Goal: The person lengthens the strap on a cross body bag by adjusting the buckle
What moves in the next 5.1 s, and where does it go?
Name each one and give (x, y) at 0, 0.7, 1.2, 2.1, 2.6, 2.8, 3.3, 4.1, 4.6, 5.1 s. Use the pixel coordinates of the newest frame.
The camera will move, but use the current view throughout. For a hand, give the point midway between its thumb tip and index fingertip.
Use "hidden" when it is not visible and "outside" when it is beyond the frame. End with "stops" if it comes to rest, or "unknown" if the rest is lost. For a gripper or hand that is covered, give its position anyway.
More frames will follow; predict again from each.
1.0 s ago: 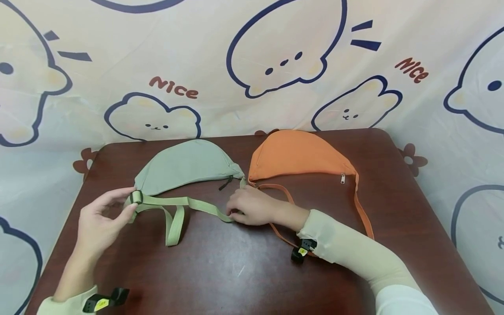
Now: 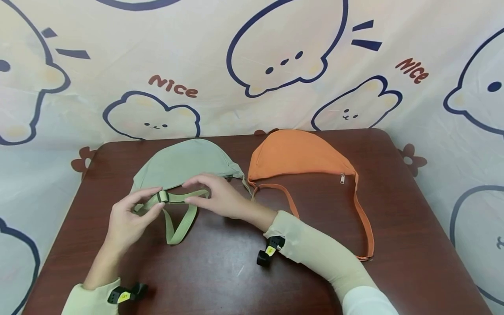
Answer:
left hand: (156, 198) (158, 198) (158, 198) (143, 208) (141, 208) (142, 204) (138, 201) (139, 198) (142, 203) (137, 204)
right hand: (178, 195) (165, 198) (161, 197) (155, 197) (155, 195) (155, 195) (157, 195) (150, 196) stops

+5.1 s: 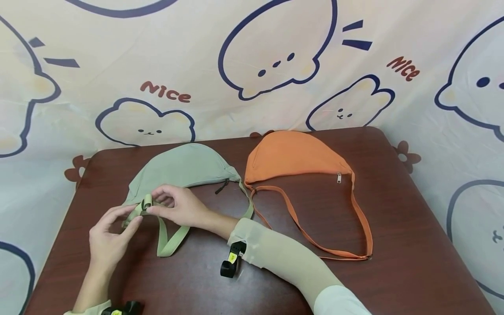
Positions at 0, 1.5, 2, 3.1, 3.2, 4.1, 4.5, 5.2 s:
right hand: (144, 204) (140, 208) (138, 211) (142, 213) (143, 213) (149, 214) (167, 213) (188, 211)

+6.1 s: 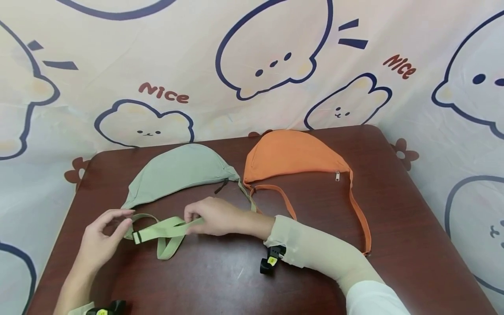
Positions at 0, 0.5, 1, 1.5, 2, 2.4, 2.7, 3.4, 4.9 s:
left hand: (126, 216) (111, 208) (121, 205) (117, 195) (109, 188) (109, 187) (112, 187) (112, 188) (106, 185)
right hand: (183, 230) (191, 258) (183, 265) (192, 281) (212, 297) (206, 292) (186, 289) (181, 292) (171, 287)

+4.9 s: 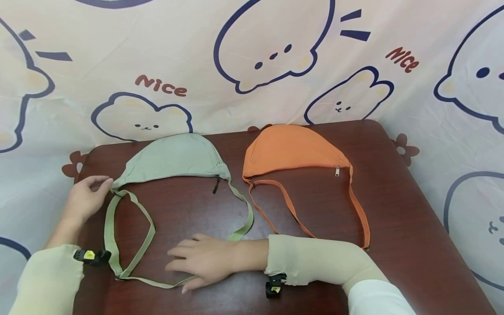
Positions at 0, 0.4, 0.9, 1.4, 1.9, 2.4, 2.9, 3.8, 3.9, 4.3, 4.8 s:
left hand: (104, 179) (109, 178) (154, 175) (216, 180) (271, 200) (321, 233) (332, 249) (323, 236) (321, 232) (317, 211) (315, 195)
right hand: (170, 281) (195, 258) (244, 240) (295, 232) (334, 232) (351, 235) (357, 240) (360, 233) (360, 230) (354, 213) (344, 195)

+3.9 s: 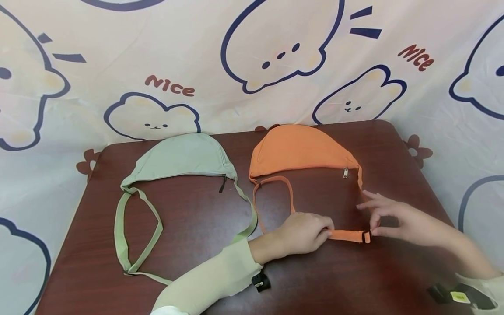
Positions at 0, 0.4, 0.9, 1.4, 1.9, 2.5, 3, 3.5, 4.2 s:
left hand: (328, 234) (323, 212) (321, 196) (320, 189) (343, 182) stops
right hand: (368, 233) (361, 216) (352, 197) (352, 185) (353, 175) stops

